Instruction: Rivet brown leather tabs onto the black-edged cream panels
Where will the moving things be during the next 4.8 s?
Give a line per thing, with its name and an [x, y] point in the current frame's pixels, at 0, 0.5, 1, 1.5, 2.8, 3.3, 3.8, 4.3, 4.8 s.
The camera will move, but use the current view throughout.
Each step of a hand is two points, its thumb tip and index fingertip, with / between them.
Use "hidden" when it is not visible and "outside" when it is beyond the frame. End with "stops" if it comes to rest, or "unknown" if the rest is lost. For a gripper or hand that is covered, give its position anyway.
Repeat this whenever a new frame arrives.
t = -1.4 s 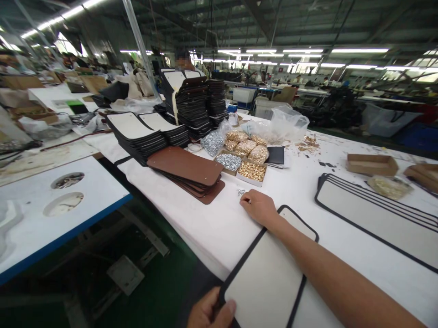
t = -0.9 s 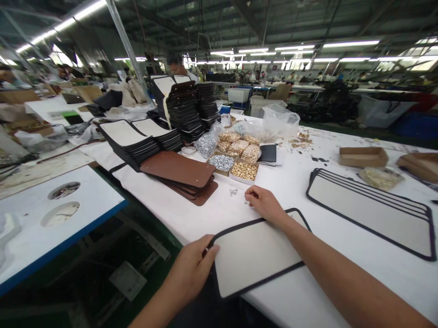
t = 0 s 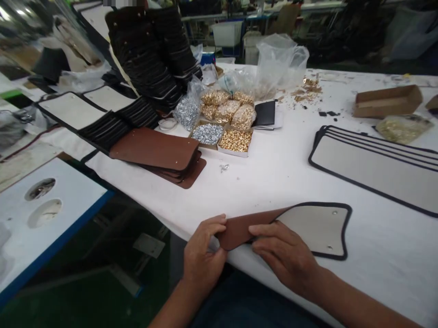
black-edged cream panel with brown leather back: [287, 228] [282, 225] [283, 223] [280, 221] [266, 212] [266, 212] [271, 216] [277, 213] [283, 232]
left hand: [223, 236]/[227, 230] [225, 238]/[236, 232] [224, 239]/[235, 234] [224, 238]/[236, 232] [227, 219]/[233, 215] [227, 218]/[235, 214] [227, 223]/[232, 216] stops
right hand: [261, 247]/[255, 248] [260, 246]/[254, 247] [259, 241]/[253, 242] [257, 238]/[251, 238] [234, 222]/[231, 222] [233, 218]/[234, 217] [232, 218]/[232, 217] [232, 218]/[229, 217] [233, 216]/[233, 212]

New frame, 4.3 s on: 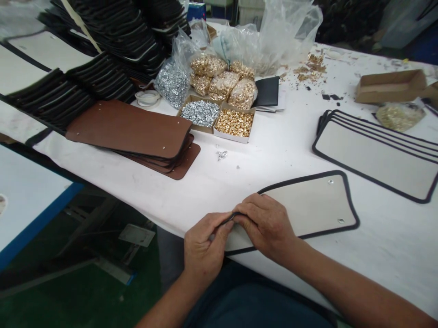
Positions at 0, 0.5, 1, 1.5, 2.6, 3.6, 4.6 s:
black-edged cream panel with brown leather back: [290, 210] [296, 229] [296, 244] [296, 237] [284, 241] [295, 254] [421, 319]
left hand: [231, 222]/[236, 216] [233, 219]/[236, 214] [231, 227]/[239, 221] [235, 227]/[238, 217] [234, 225]/[243, 218] [235, 262]/[250, 265] [299, 319]/outside
right hand: [237, 215]/[233, 214] [239, 214]/[237, 209] [242, 219]/[237, 219] [241, 223]/[238, 220] [239, 216]/[241, 219] [260, 247]/[253, 245] [348, 300]/[356, 310]

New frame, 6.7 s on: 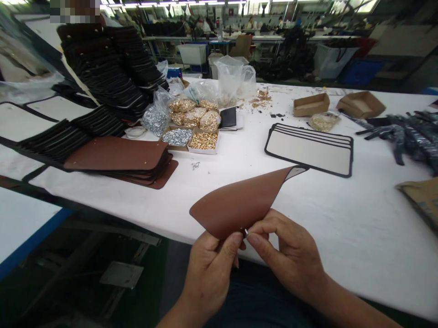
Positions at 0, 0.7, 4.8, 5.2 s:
black-edged cream panel with brown leather back: [241, 202] [220, 209] [229, 203] [230, 201]
left hand: [240, 232]/[242, 249] [239, 239]/[239, 233] [228, 236]/[234, 250] [229, 235]/[231, 267]
right hand: [251, 233]/[252, 242] [248, 236]/[252, 247] [241, 246]/[236, 238] [239, 239]/[241, 247]

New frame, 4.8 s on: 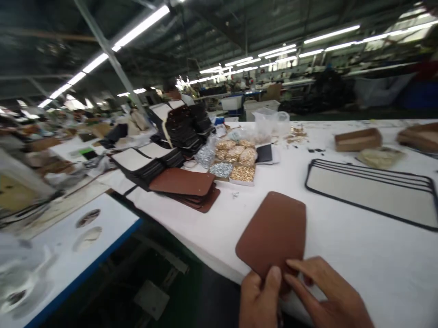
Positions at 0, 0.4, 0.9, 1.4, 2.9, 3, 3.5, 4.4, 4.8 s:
black-edged cream panel with brown leather back: [274, 233] [274, 231] [263, 226] [270, 229] [264, 224] [264, 224] [265, 224] [281, 237] [275, 244]
small silver rivet: hidden hidden hidden [290, 246] [237, 215] [238, 215] [237, 217] [239, 214] [240, 212]
left hand: [276, 265]/[281, 286] [276, 266]/[280, 303] [266, 258]/[271, 286] [251, 259]/[260, 273] [232, 215]/[237, 214] [232, 215]/[237, 214] [233, 218]/[238, 215] [240, 220]/[242, 215] [232, 229]/[231, 227]
right hand: [289, 282]/[283, 272] [287, 274]/[289, 284] [294, 259]/[298, 273] [291, 245]/[293, 253] [241, 215]/[240, 217] [241, 215]/[240, 216] [240, 216]/[239, 218] [244, 219]/[246, 220] [246, 202]/[245, 206]

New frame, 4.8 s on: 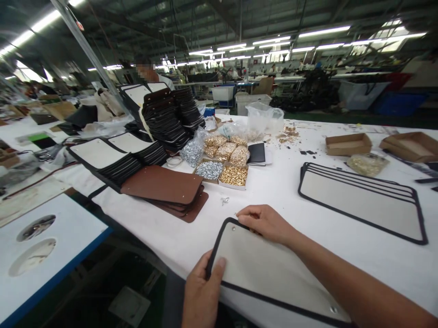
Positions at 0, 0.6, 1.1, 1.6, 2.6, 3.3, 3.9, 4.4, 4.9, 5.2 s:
black-edged cream panel with brown leather back: [274, 272] [247, 276] [216, 292] [231, 284] [225, 303] [218, 297] [211, 286] [210, 282] [213, 277] [217, 277]
small silver rivet: [233, 229] [205, 227] [225, 218] [248, 218] hidden hidden hidden hidden hidden hidden
small silver rivet: hidden [236, 215] [263, 230] [265, 229] hidden [238, 266] [213, 241] [213, 239] [215, 233] hidden
left hand: [224, 255]/[221, 246] [194, 272]/[189, 257] [195, 224]/[195, 223] [222, 224]/[221, 225] [215, 271]/[218, 266] [213, 266]/[223, 259] [211, 238]/[215, 244] [211, 237]/[214, 242] [214, 237]/[219, 232] [217, 236]/[222, 229]
right hand: [240, 217]/[238, 220] [239, 215]/[238, 216] [268, 229]/[264, 232] [269, 226]/[269, 230] [251, 299]/[248, 299] [242, 268]/[240, 270] [217, 240]/[215, 242] [215, 237]/[214, 239] [219, 231]/[220, 217] [221, 230]/[223, 229]

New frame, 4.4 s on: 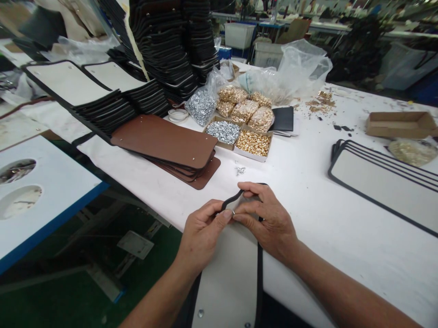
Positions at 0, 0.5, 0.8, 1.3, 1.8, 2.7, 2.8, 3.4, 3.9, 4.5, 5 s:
black-edged cream panel with brown leather back: [231, 264] [236, 260] [240, 259] [240, 259] [241, 239] [184, 147] [167, 130] [156, 137] stops
black-edged cream panel: [391, 192] [391, 192] [391, 192] [391, 192] [391, 192] [391, 192] [391, 192] [391, 192] [403, 196] [379, 218] [312, 268]
left hand: [232, 211]/[234, 217] [233, 211]/[241, 206] [237, 211]/[244, 203] [239, 212]/[247, 204] [215, 218]/[212, 205] [55, 157]/[83, 149] [47, 109]/[73, 109] [139, 167]/[141, 149] unknown
right hand: [237, 213]/[235, 215] [241, 206]/[247, 190] [245, 205]/[246, 203] [247, 201]/[247, 205] [268, 183]/[271, 186] [289, 182]/[285, 168] [238, 172]/[225, 154] [223, 187]/[216, 167] [352, 175]/[370, 165] [352, 177]/[348, 177] [250, 172]/[246, 167]

